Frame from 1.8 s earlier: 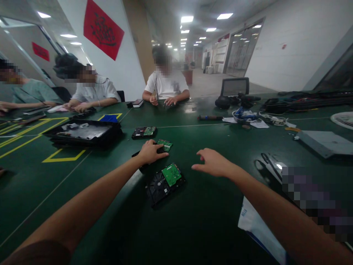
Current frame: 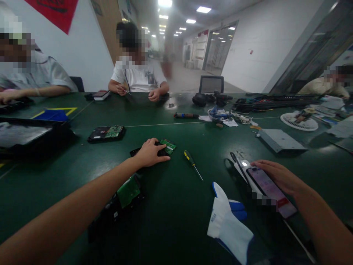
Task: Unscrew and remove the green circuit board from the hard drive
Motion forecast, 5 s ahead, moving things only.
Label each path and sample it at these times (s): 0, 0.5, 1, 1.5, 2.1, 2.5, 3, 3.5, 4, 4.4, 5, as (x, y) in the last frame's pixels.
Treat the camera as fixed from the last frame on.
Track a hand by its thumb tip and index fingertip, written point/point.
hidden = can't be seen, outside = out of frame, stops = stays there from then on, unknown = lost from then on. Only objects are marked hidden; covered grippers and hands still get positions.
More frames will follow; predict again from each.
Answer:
black hard drive with ribbed base: (116, 211) (116, 211) (116, 211) (116, 211) (116, 211) (116, 211) (116, 211) (110, 212) (37, 228) (2, 243) outside
plain green circuit board: (129, 191) (129, 191) (129, 191) (129, 191) (129, 191) (129, 191) (129, 191) (123, 195) (57, 208) (30, 212) outside
yellow and black screwdriver: (192, 163) (192, 163) (192, 163) (192, 163) (192, 163) (192, 163) (192, 163) (192, 163) (188, 157) stops
smartphone: (272, 195) (272, 192) (272, 193) (272, 194) (272, 194) (272, 194) (261, 201) stops
left hand: (170, 157)/(167, 145) (170, 157)/(167, 145) (170, 158)/(167, 145) (170, 158)/(167, 145) (170, 158)/(167, 145) (170, 158)/(167, 145) (167, 157)/(160, 138) (127, 213)/(125, 176) (70, 215)/(61, 187) unknown

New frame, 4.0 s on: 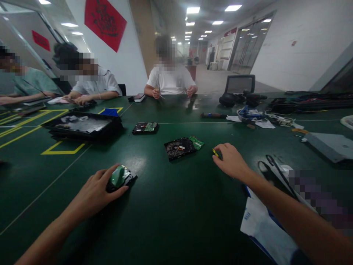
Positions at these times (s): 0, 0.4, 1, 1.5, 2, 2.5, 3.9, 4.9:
black hard drive with exposed motor: (180, 149) (180, 149) (180, 149) (180, 149) (180, 149) (180, 149) (182, 148) (186, 153)
green circuit board with white label: (196, 143) (196, 143) (196, 143) (196, 143) (196, 143) (196, 143) (196, 143) (212, 150)
black hard drive with ribbed base: (114, 185) (99, 189) (76, 194) (53, 200) (59, 197) stops
plain green circuit board: (120, 177) (105, 177) (87, 177) (71, 176) (81, 168) (91, 161) (88, 163) (88, 163)
right hand: (214, 155)/(215, 150) (216, 157)/(220, 149) (216, 157)/(219, 151) (216, 157)/(219, 151) (216, 156)/(219, 152) (216, 156)/(219, 151) (201, 138)/(205, 138) (209, 146)/(215, 148)

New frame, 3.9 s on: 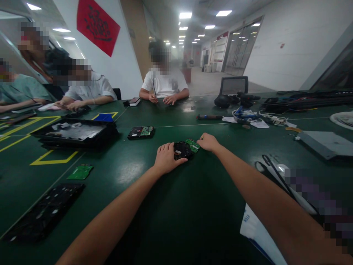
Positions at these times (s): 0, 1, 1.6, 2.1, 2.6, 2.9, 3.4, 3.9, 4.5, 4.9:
black hard drive with exposed motor: (179, 152) (183, 157) (186, 160) (187, 158) (197, 156) (190, 162) stops
green circuit board with white label: (193, 146) (209, 153) (209, 155) (210, 147) (211, 139) (206, 156) (198, 161) stops
yellow and black screwdriver: hidden hidden hidden (234, 157) (225, 158) (224, 170) (225, 176) (224, 177) (227, 159) (221, 155)
left hand: (187, 159)/(177, 143) (189, 166)/(184, 146) (191, 171)/(187, 149) (191, 169)/(188, 147) (203, 165)/(198, 144) (195, 176)/(193, 149) (192, 174)/(192, 157) (192, 173)/(194, 160) (204, 178)/(205, 162) (205, 177)/(204, 165)
right hand: (198, 141)/(202, 140) (206, 149)/(212, 150) (203, 151)/(209, 152) (211, 141)/(216, 145) (218, 140)/(220, 141) (211, 152)/(214, 152) (202, 160)/(207, 159) (203, 159)/(205, 159) (218, 146)/(219, 143) (215, 153)/(213, 149)

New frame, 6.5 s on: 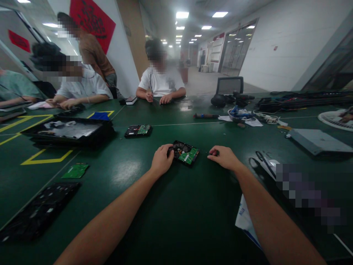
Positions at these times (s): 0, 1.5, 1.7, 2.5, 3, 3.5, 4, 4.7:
black hard drive with exposed motor: (185, 152) (185, 154) (185, 154) (178, 152) (174, 154) (176, 152) (189, 155) (196, 152)
green circuit board with white label: (189, 156) (190, 156) (190, 156) (176, 158) (167, 158) (167, 152) (182, 150) (188, 150)
yellow and black screwdriver: (214, 153) (214, 151) (215, 151) (217, 151) (220, 149) (223, 148) (227, 146) (223, 146)
left hand: (173, 151)/(174, 145) (171, 150)/(173, 146) (176, 152)/(176, 147) (166, 165)/(175, 157) (175, 165)/(166, 155) (171, 162)/(168, 148) (186, 164)/(182, 147) (194, 161)/(188, 148)
right hand: (209, 156)/(210, 154) (210, 151)/(209, 153) (210, 150)/(210, 151) (213, 150)/(212, 150) (211, 150)/(212, 151) (208, 148)/(209, 149) (218, 137)/(218, 139) (213, 140)/(213, 140)

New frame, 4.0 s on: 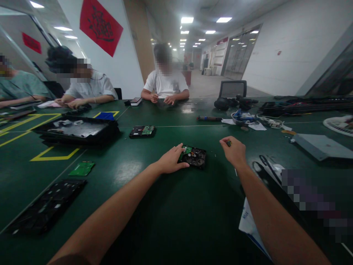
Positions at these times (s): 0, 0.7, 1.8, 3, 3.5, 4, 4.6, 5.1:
black hard drive with exposed motor: (192, 157) (200, 155) (194, 163) (194, 161) (197, 160) stops
green circuit board with white label: (186, 152) (192, 152) (184, 158) (185, 158) stops
yellow and black screwdriver: (231, 149) (227, 149) hidden (211, 156) (210, 123) (202, 124) (206, 124) (205, 131)
left hand: (189, 166)/(186, 149) (197, 163)/(192, 150) (187, 171)/(185, 156) (187, 173)/(186, 154) (192, 173)/(189, 154) (192, 173)/(189, 154) (192, 172)/(190, 154) (191, 175)/(190, 152)
right hand: (222, 140)/(222, 142) (217, 143)/(216, 143) (192, 154)/(191, 153) (200, 139)/(196, 137) (203, 123)/(207, 116) (197, 122)/(201, 115) (201, 122)/(204, 116) (201, 129)/(200, 127)

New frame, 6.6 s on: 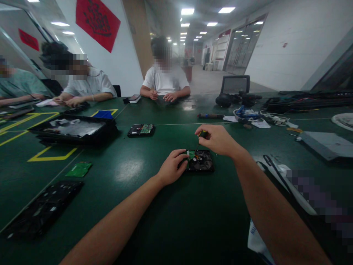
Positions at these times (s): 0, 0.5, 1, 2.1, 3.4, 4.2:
yellow and black screwdriver: (202, 136) (199, 137) (197, 142) stops
left hand: (186, 162)/(191, 156) (186, 162)/(191, 156) (186, 161)/(191, 156) (186, 162)/(190, 156) (181, 157)/(180, 157) (181, 157)/(180, 160)
right hand: (200, 138)/(195, 136) (195, 137)/(191, 134) (194, 132)/(190, 137) (195, 126)/(190, 132) stops

